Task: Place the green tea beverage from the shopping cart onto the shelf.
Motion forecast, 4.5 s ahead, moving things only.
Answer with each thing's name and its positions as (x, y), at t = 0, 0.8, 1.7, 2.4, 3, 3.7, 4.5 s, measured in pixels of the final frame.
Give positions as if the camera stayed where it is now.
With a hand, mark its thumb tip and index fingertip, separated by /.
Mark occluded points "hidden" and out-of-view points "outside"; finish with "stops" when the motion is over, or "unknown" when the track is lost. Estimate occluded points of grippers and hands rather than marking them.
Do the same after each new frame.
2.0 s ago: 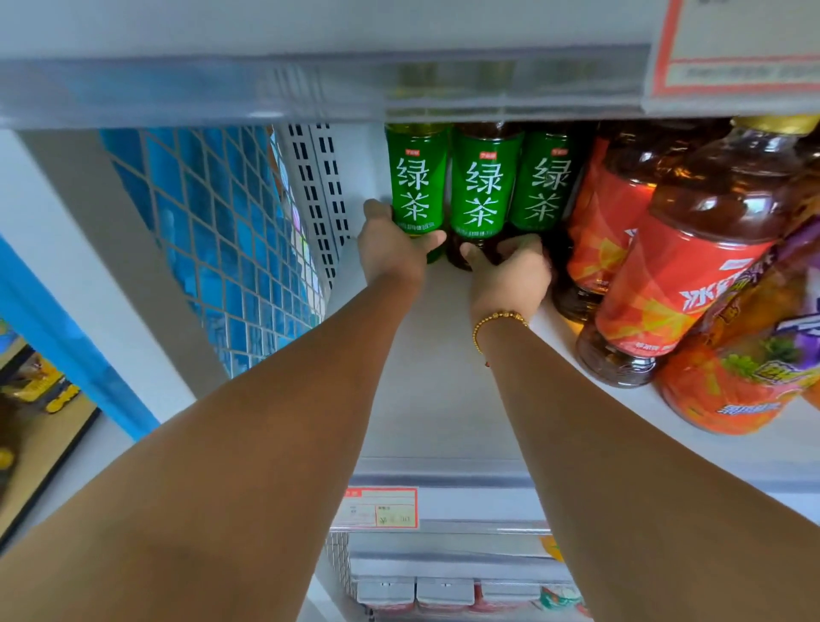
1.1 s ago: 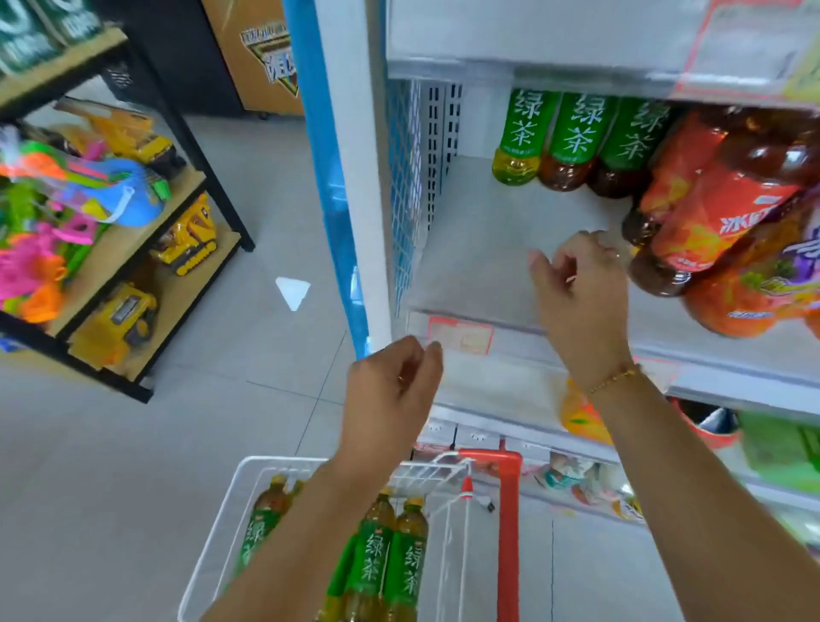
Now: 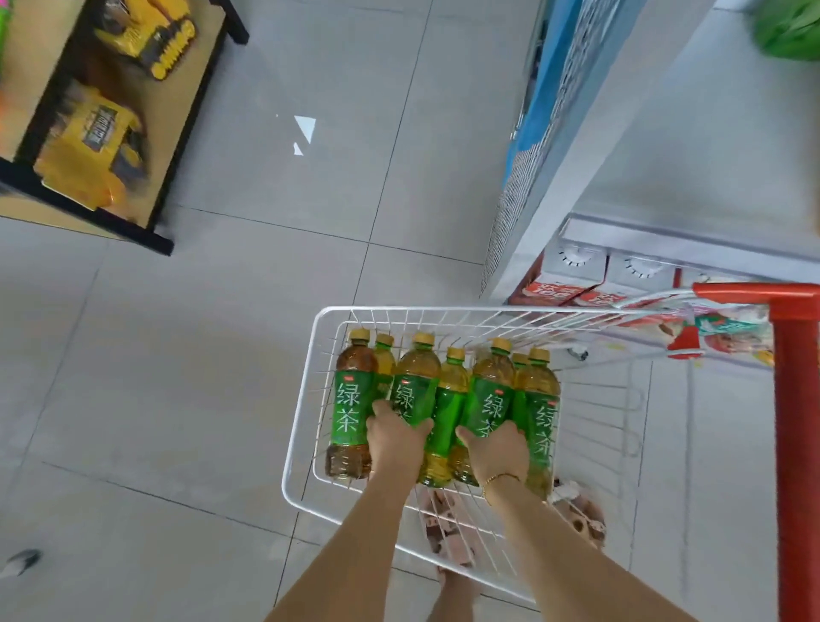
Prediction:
small green tea bottle: (413, 391) (525, 290) hidden hidden hidden hidden hidden
small green tea bottle: (486, 404) (703, 368) hidden hidden hidden hidden hidden
small dark green tea bottle: (352, 405) hidden hidden hidden hidden hidden (356, 388)
left hand: (427, 426)/(385, 408) (578, 369)/(532, 273) unknown
right hand: (454, 427)/(491, 436) (607, 468)/(670, 395) unknown

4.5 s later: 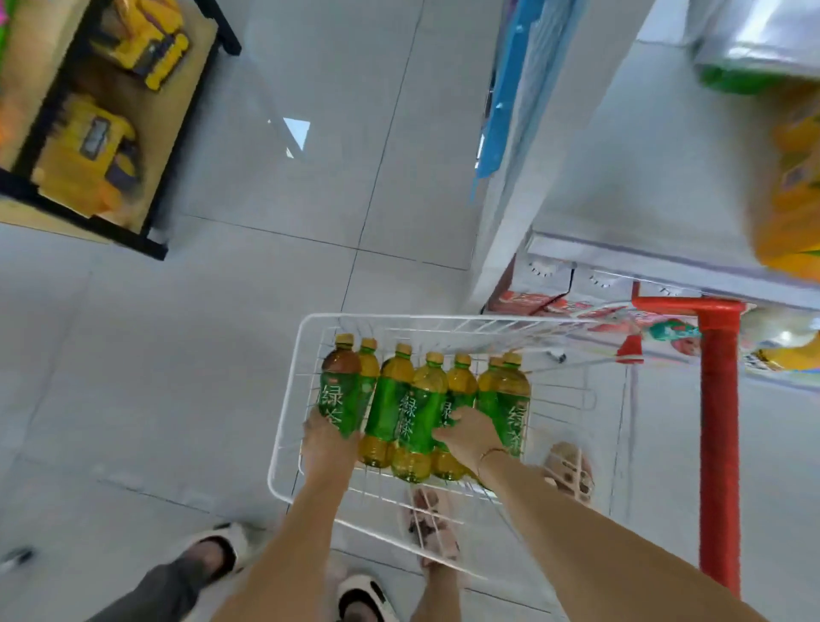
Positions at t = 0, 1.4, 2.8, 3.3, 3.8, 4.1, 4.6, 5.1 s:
small dark green tea bottle: (338, 389) hidden hidden outside hidden hidden hidden hidden

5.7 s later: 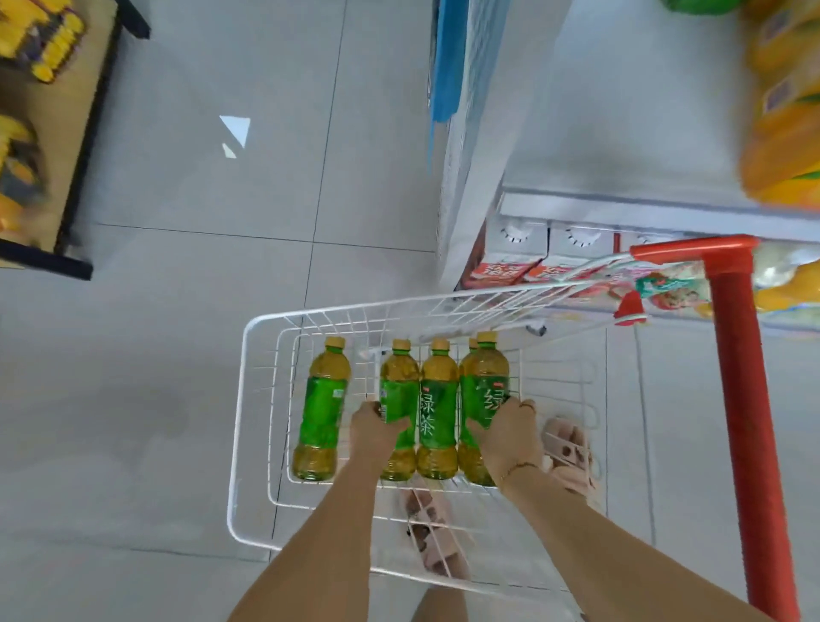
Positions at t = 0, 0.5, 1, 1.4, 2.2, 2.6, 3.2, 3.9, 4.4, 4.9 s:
small green tea bottle: (484, 405) (478, 425) hidden hidden hidden hidden hidden hidden hidden hidden
small green tea bottle: (322, 410) (322, 410) (322, 410) (322, 410) hidden hidden hidden (320, 401) (328, 402) (395, 407)
left hand: (411, 420)/(386, 416) (415, 446)/(398, 412) unknown
right hand: (469, 410)/(501, 410) (460, 452)/(490, 414) unknown

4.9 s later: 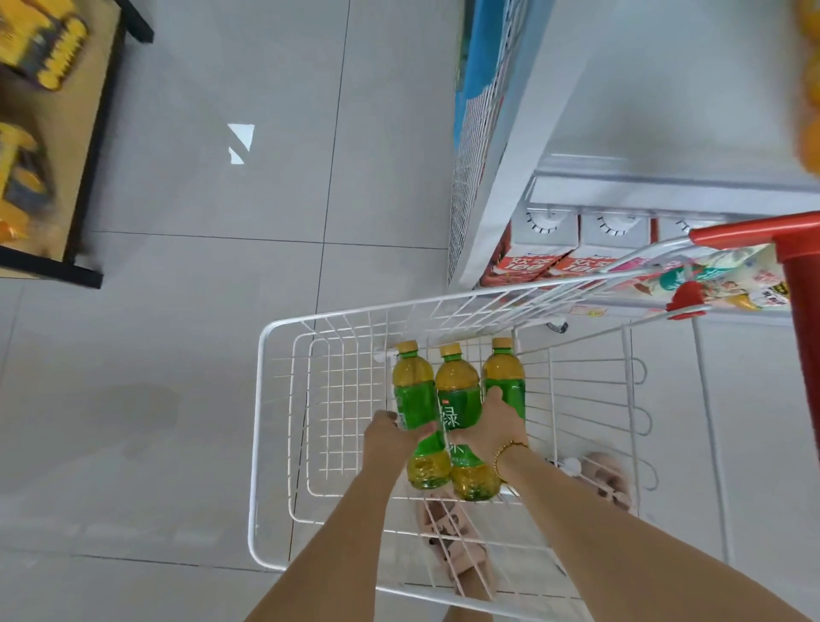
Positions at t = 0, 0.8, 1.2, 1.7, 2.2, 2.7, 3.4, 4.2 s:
small green tea bottle: (419, 413) (631, 537) hidden hidden hidden hidden hidden hidden
small green tea bottle: (464, 421) (663, 485) hidden hidden hidden hidden hidden hidden
small green tea bottle: (505, 385) (505, 385) (505, 385) (505, 385) (505, 385) (505, 385) (511, 413) (527, 397)
white wire shopping cart with red handle: (436, 436) (436, 436) (436, 436) (436, 436) (436, 436) (436, 436) (443, 432) (475, 448)
left hand: (439, 420)/(401, 421) (610, 547)/(540, 435) unknown
right hand: (447, 436)/(479, 404) (623, 530)/(662, 448) unknown

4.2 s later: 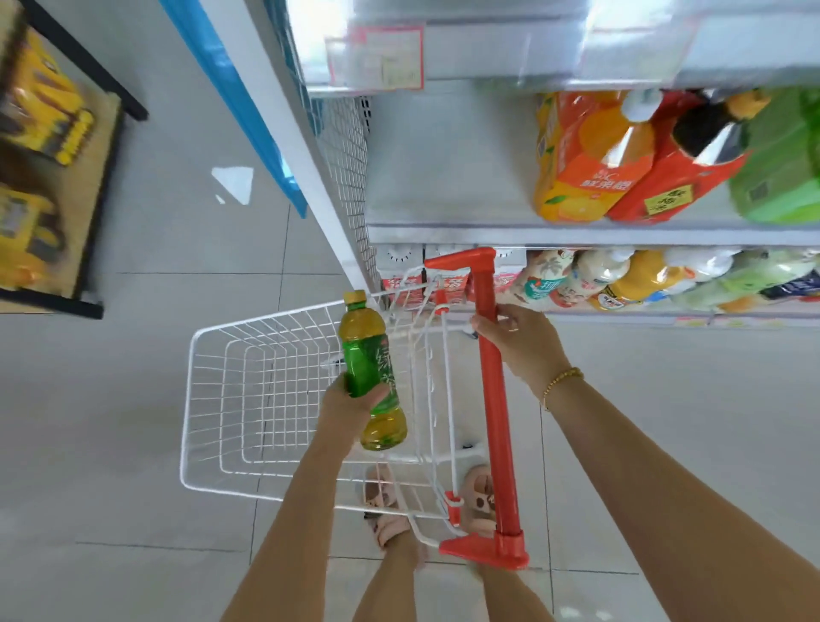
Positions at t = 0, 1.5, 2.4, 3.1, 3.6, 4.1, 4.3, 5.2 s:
small green tea bottle: (370, 372) outside outside hidden hidden hidden hidden hidden
white wire shopping cart with red handle: (327, 404) (394, 372) (323, 430) (76, 608) outside outside outside outside
left hand: (387, 387)/(375, 377) outside (431, 406)/(416, 411) outside outside outside outside outside
right hand: (470, 315)/(478, 310) (616, 12)/outside (515, 399)/(472, 373) (276, 550)/(254, 531) outside outside outside outside

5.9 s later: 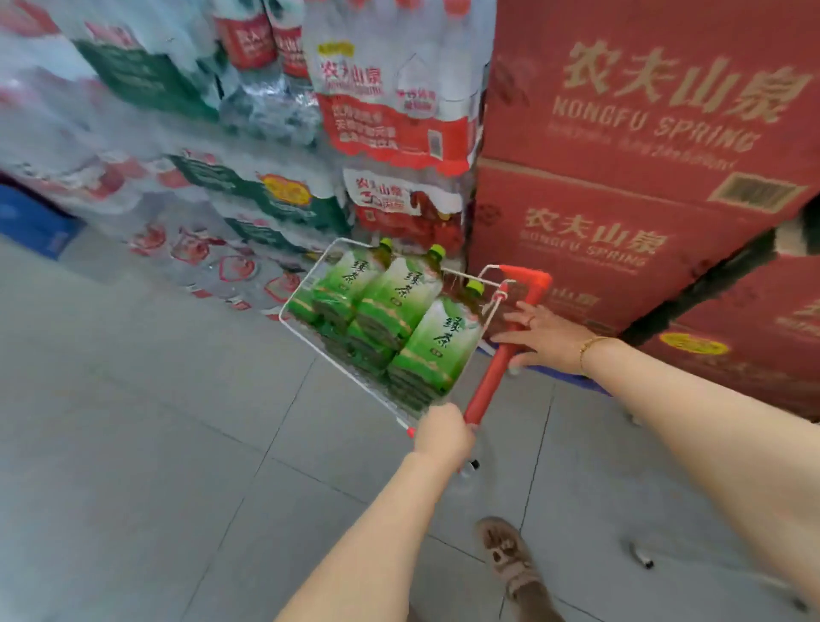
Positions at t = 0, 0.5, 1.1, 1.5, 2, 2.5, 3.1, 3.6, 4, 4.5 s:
white wire shopping cart with red handle, loaded with large bottles: (397, 327) (401, 356) (293, 430) (167, 468) (6, 484) outside outside outside outside outside
large green tea bottle: (439, 346) (439, 346) (439, 346) (439, 346) (439, 346) (439, 346) (439, 346) (439, 346) (439, 346) outside
large green tea bottle: (398, 299) (398, 299) (398, 299) (398, 299) (398, 299) (398, 299) (398, 299) (398, 299) (398, 299) outside
left hand: (469, 422)/(450, 422) (432, 466)/(398, 497) (325, 560)/(303, 582) (177, 588)/(173, 600) outside outside outside outside outside outside
right hand: (506, 358)/(490, 335) (479, 422)/(467, 416) (361, 494)/(354, 476) (244, 486)/(228, 477) (63, 501)/(45, 495) outside outside outside outside outside

